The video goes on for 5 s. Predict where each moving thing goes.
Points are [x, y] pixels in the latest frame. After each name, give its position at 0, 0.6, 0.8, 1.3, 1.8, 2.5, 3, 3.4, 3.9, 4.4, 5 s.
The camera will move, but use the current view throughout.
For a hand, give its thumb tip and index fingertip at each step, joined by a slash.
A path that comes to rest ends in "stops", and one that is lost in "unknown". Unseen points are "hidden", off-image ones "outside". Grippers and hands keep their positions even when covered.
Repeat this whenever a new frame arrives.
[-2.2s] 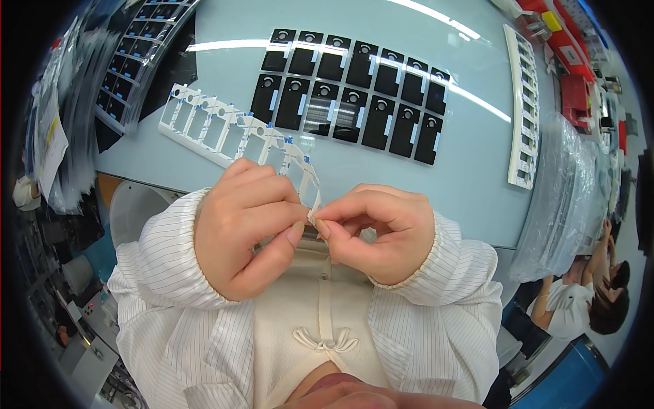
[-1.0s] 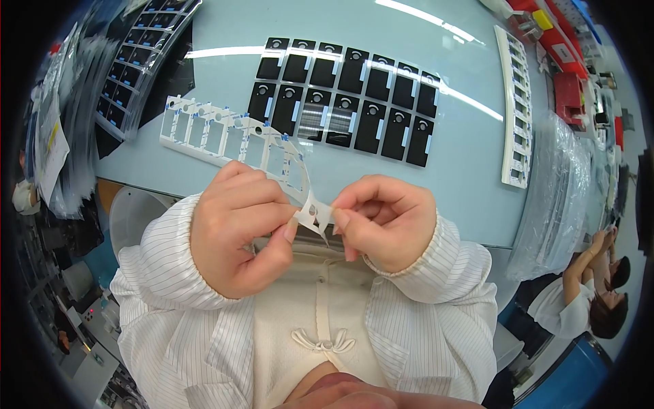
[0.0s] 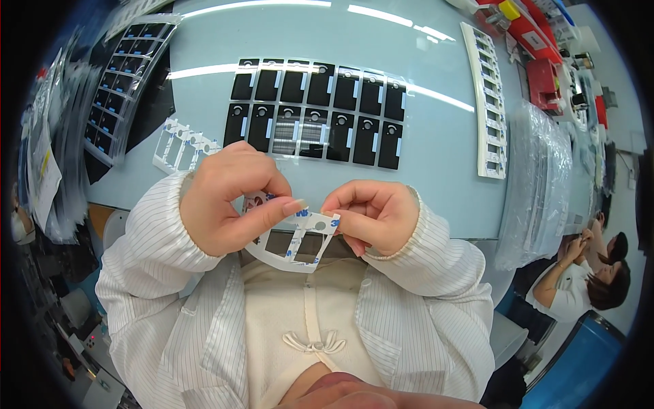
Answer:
white backing strip of adhesive frames: [253, 210] [253, 196] [256, 198] [262, 194] [280, 188] [330, 221] [362, 189] [363, 181] stops
white adhesive frame sticker: [316, 238] [319, 218] [320, 215] [325, 213] [339, 231] [410, 110] [393, 106] stops
white adhesive frame sticker: [283, 235] [288, 222] [289, 221] [294, 219] [295, 216] [330, 220] [360, 188] [362, 182] stops
white adhesive frame sticker: [255, 215] [256, 198] [259, 198] [264, 195] [274, 183] hidden hidden hidden hidden hidden hidden
left hand: [291, 208]/[277, 209] [296, 188]/[279, 192] [299, 188]/[282, 192] [304, 187]/[288, 197] [305, 180]/[288, 186] [333, 198]/[315, 198] [359, 172]/[345, 163] [350, 170]/[341, 156] [346, 173]/[339, 156] stops
right hand: [333, 217]/[323, 212] [341, 211]/[343, 190] [343, 210]/[347, 198] [353, 211]/[352, 207] [360, 232]/[371, 225] [430, 87]/[429, 82] [405, 87]/[403, 84] [403, 91]/[404, 89] stops

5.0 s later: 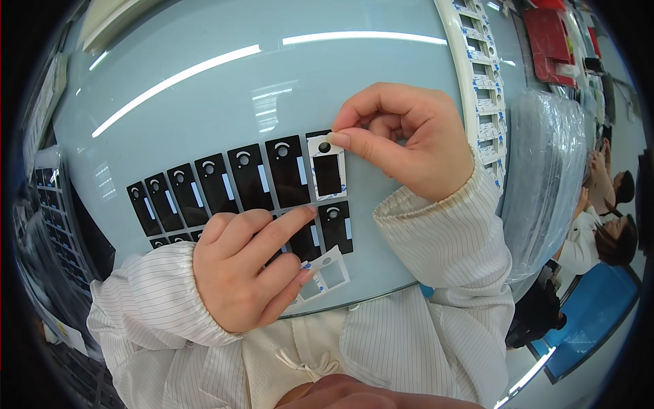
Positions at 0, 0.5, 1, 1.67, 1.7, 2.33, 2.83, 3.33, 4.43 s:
right hand: [345, 139]/[345, 131] [341, 138]/[342, 127] [341, 138]/[342, 127] [345, 140]/[345, 131] [346, 139]/[346, 131] [342, 134]/[344, 128] [343, 132]/[346, 126] [344, 131]/[347, 129] [354, 171]/[349, 114]

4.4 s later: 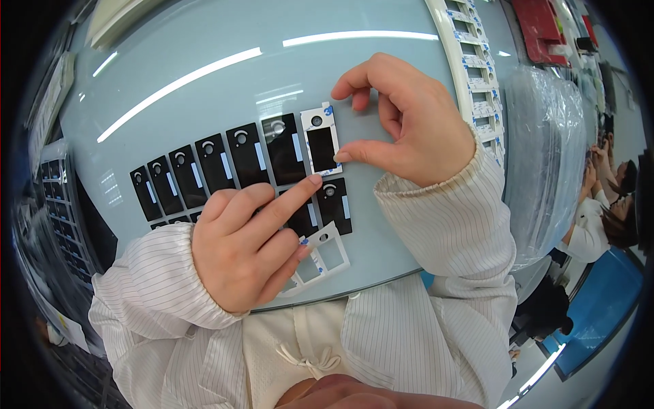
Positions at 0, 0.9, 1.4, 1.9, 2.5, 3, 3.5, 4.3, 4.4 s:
white backing strip of adhesive frames: [305, 264] [294, 282] [262, 274] [267, 266] [262, 281] [252, 277] [262, 281] [282, 274] [282, 273]
white adhesive frame sticker: [307, 264] [299, 277] [293, 255] [306, 244] [307, 257] [305, 249] [303, 255] [288, 151] [287, 151]
white adhesive frame sticker: hidden [277, 293] [266, 271] [275, 262] [277, 271] [273, 267] [279, 266] [283, 273] [282, 273]
left hand: [285, 251]/[272, 250] [275, 258]/[267, 260] [280, 257]/[264, 237] [271, 257]/[270, 243] [278, 268]/[280, 253] [262, 238]/[279, 234] [270, 245]/[277, 243] [269, 260]/[246, 253] [268, 260]/[245, 252]
right hand: [351, 152]/[341, 95] [311, 92]/[333, 50] [301, 218]/[301, 214] [296, 218]/[289, 218] [321, 232]/[306, 210] [321, 223]/[310, 218] [356, 242]/[353, 232] [291, 109]/[288, 103] [290, 111]/[288, 105]

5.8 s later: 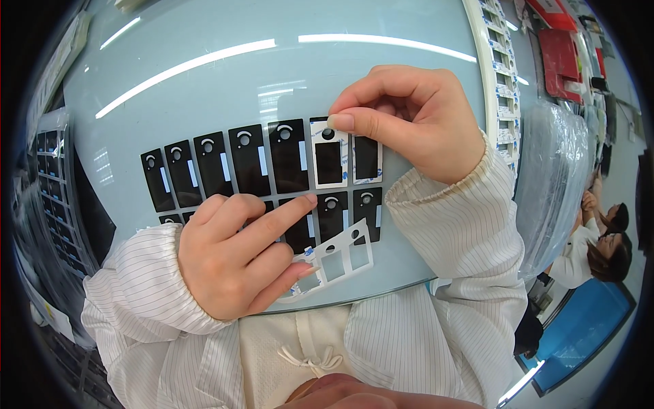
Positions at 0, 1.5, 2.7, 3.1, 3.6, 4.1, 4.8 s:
white backing strip of adhesive frames: hidden [305, 276] [304, 277] [301, 278] [294, 282] [285, 279] [266, 273]
white adhesive frame sticker: hidden [305, 276] [306, 276] [307, 274] [323, 276] [316, 268] [308, 257]
right hand: [341, 122]/[338, 116] [343, 121]/[342, 114] [355, 107]/[352, 94] [350, 215]/[345, 191] [349, 253]/[344, 244] [352, 227]/[338, 211] [335, 247]/[321, 243]

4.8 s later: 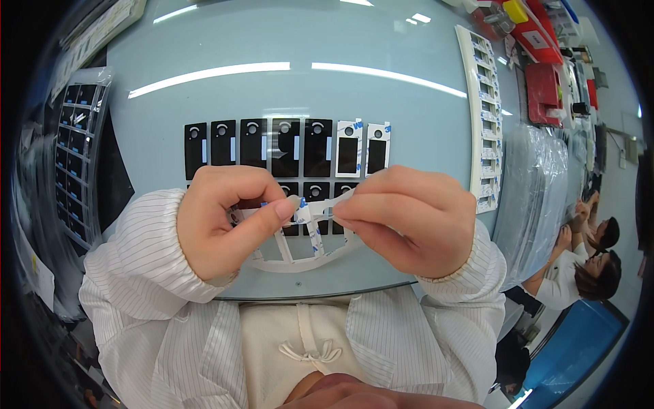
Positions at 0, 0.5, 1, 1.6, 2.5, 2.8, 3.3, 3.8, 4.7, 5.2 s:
white backing strip of adhesive frames: [286, 243] [285, 263] [295, 250] [296, 248] [295, 249] [296, 249] [295, 249] [294, 249] [295, 261] [295, 262]
white adhesive frame sticker: [329, 225] [381, 192] [321, 153] [319, 155] [326, 132] [323, 148] [319, 154] stops
left hand: [286, 216]/[277, 220] [282, 236]/[270, 239] [268, 241]/[260, 232] [264, 241]/[257, 235] [266, 237]/[255, 231] [263, 239]/[255, 234] [262, 241]/[253, 236] [265, 240]/[256, 232] [266, 259]/[254, 251] [265, 263]/[256, 255]
right hand: [350, 220]/[344, 209] [399, 178]/[399, 160] [339, 129]/[335, 121] [336, 134]/[335, 126] [345, 106]/[340, 97] [337, 124]/[335, 113] [334, 131]/[332, 123] unknown

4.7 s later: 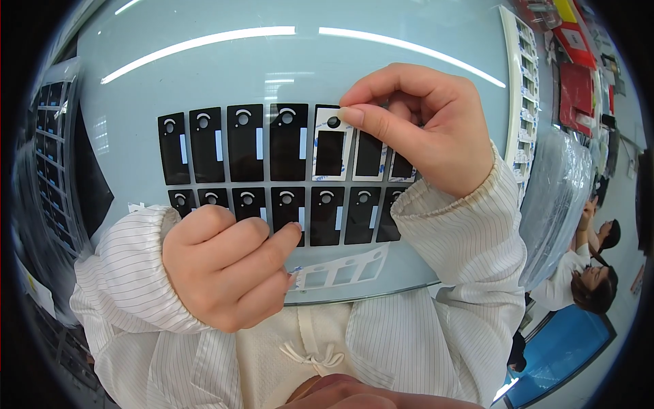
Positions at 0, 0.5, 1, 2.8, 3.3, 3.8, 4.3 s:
white backing strip of adhesive frames: [301, 276] [301, 277] [298, 277] [300, 261] stops
left hand: [267, 272]/[253, 267] [267, 275]/[255, 271] [264, 275]/[258, 269] [262, 249]/[253, 242] stops
right hand: [355, 118]/[350, 106] [355, 116]/[351, 105] [352, 116]/[351, 104] [356, 117]/[353, 103] [356, 114]/[354, 104] [351, 107]/[354, 99] [349, 102]/[356, 100]

